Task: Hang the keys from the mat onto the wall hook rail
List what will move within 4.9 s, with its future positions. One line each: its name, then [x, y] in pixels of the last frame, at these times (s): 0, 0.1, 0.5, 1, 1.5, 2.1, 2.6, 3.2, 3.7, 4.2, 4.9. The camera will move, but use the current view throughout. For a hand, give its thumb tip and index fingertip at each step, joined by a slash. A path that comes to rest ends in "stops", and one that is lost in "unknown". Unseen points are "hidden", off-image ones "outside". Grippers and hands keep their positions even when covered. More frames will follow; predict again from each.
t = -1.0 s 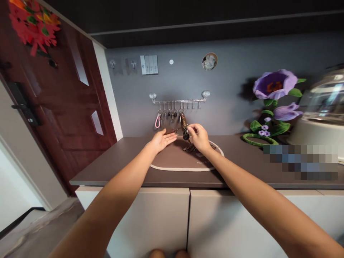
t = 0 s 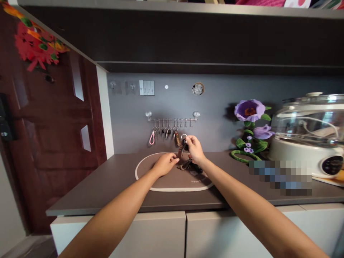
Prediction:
key bunch with black fob: [184, 144] [183, 143] [183, 132] [180, 134] stops
key ring with small black fob: hidden hidden [189, 159] [189, 159] [189, 159] [189, 159] [189, 159] [189, 159] [180, 159] [182, 158] [180, 161]
left hand: [178, 159]/[178, 159] [176, 157]/[176, 158] [172, 154]/[173, 158] [172, 154]/[173, 158] [171, 153]/[172, 157] [175, 159]/[176, 160] [180, 168]/[181, 164] [176, 165]/[177, 166] [170, 157]/[171, 158] [170, 150]/[168, 151] [165, 144]/[166, 144]
right hand: [187, 136]/[186, 139] [186, 135]/[185, 137] [184, 125]/[183, 128] [181, 125]/[181, 127] [180, 128]/[180, 130] [181, 132]/[180, 131] [190, 142]/[188, 139] [191, 150]/[189, 148] [190, 153]/[186, 151] [186, 154]/[183, 153] [179, 157]/[177, 155]

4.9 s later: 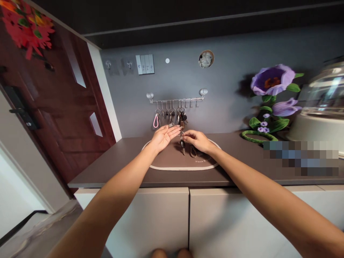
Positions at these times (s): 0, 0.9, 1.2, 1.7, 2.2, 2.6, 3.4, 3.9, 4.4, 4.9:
key ring with small black fob: [182, 141] [183, 138] [187, 135] [192, 132] [191, 128] [192, 115] [188, 116] stops
left hand: [168, 126]/[170, 126] [168, 125]/[167, 127] [169, 128]/[168, 129] [181, 136]/[181, 137] [186, 139]/[183, 142] [181, 136]/[179, 142] [180, 136]/[178, 142] [180, 137]/[178, 142] [180, 140]/[178, 142] [191, 146]/[188, 145]
right hand: [184, 138]/[182, 137] [186, 132]/[186, 133] [190, 127]/[189, 128] [195, 123]/[195, 124] [193, 119]/[193, 122] [191, 106]/[192, 110] [189, 107]/[189, 109] [188, 108]/[190, 111] unknown

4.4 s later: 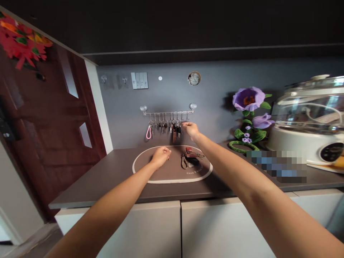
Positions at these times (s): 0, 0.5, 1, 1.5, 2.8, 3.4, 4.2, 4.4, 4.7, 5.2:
car key with braided strap: [191, 161] [191, 161] [188, 161] [183, 159] [178, 150] [180, 151] [179, 154] [180, 155] [181, 155] [187, 151]
left hand: [171, 151]/[170, 153] [182, 157]/[179, 156] [187, 163]/[182, 164] [180, 158]/[176, 161] [167, 132]/[168, 135] [170, 133]/[171, 136] [167, 137]/[169, 138] [168, 140]/[170, 140] [171, 144]/[173, 145] [170, 141]/[171, 146]

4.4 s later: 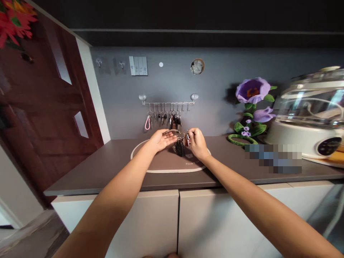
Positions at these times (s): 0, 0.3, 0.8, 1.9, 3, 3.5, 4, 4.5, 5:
car key with braided strap: [180, 145] [181, 146] [187, 142] [184, 121] [183, 123] stops
left hand: [168, 131]/[170, 131] [171, 135]/[173, 136] [170, 131]/[170, 137] [170, 131]/[170, 136] [172, 134]/[172, 139] [175, 137]/[176, 141] [177, 141]/[176, 144] stops
right hand: [191, 132]/[189, 135] [192, 131]/[190, 134] [193, 124]/[191, 128] [186, 107]/[185, 111] [186, 113]/[185, 114] [189, 125]/[189, 123] [189, 144]/[190, 144] [188, 144]/[189, 144] [189, 138]/[189, 140]

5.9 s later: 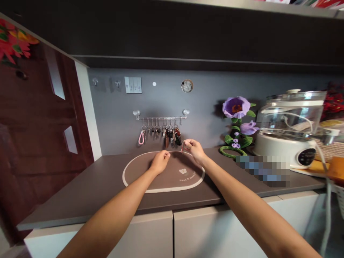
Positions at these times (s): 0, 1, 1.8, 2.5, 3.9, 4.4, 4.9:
key bunch with black fob: [170, 134] [170, 134] [170, 134] [170, 134] [165, 135] [167, 127] [167, 135]
key ring with small black fob: [174, 136] [174, 136] [174, 136] [174, 136] [168, 137] [170, 128] [170, 137]
car key with braided strap: [178, 138] [178, 138] [178, 138] [178, 138] [169, 137] [171, 131] [169, 137]
key with small red tag: [183, 146] [182, 128] [180, 131] [180, 131] [177, 129] [181, 124] [176, 126]
key with pink loop: [141, 138] [141, 138] [141, 138] [141, 138] [155, 134] [156, 124] [154, 131]
keys with brown leather strap: [167, 140] [167, 140] [167, 140] [167, 140] [161, 140] [163, 130] [163, 138]
left hand: [169, 155]/[170, 157] [169, 156]/[171, 158] [170, 158]/[166, 147] [150, 179]/[138, 148] [150, 124]/[155, 129] [151, 121]/[155, 117] [148, 125]/[153, 123]
right hand: [184, 141]/[184, 144] [182, 123]/[183, 125] [184, 132]/[187, 129] [173, 168]/[185, 142] [177, 127]/[174, 124] [179, 122]/[176, 120] [173, 128]/[169, 127]

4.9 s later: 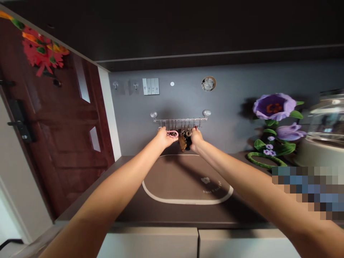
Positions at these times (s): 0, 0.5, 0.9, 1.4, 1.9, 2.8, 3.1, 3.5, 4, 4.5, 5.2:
key bunch with black fob: [186, 139] [182, 167] [182, 167] [182, 167] [182, 167] hidden hidden hidden hidden hidden hidden
key ring with small black fob: [189, 141] [189, 165] [189, 165] hidden hidden hidden hidden hidden hidden hidden hidden
car key with braided strap: [190, 143] [199, 169] [191, 182] stops
key with small red tag: [196, 129] [198, 158] stops
key with pink loop: [172, 134] [160, 165] [168, 166] stops
silver key: hidden [162, 155] [158, 166] [158, 166] [158, 166] [158, 166] [159, 165] [160, 165] [159, 161] [158, 153] [157, 151]
keys with brown leather strap: [182, 143] [177, 175] [177, 175] [177, 175] [177, 175] [177, 175] [177, 175] [177, 175] [177, 175] hidden hidden
left hand: [166, 128]/[171, 126] [165, 160]/[163, 156] [166, 162]/[166, 158] [153, 152]/[151, 173] [154, 153]/[153, 174] [160, 160]/[159, 160] [160, 166]/[156, 165] [160, 166]/[156, 166] [158, 155]/[155, 158] [156, 146]/[153, 152] [153, 143]/[152, 150]
right hand: [192, 131]/[188, 130] [202, 157]/[199, 158] [200, 159]/[197, 158] [203, 151]/[204, 173] [200, 153]/[202, 176] [167, 154]/[165, 153] [167, 156]/[165, 156] [167, 157]/[165, 156] [166, 158]/[164, 157] [162, 157]/[162, 155] [163, 155]/[161, 156]

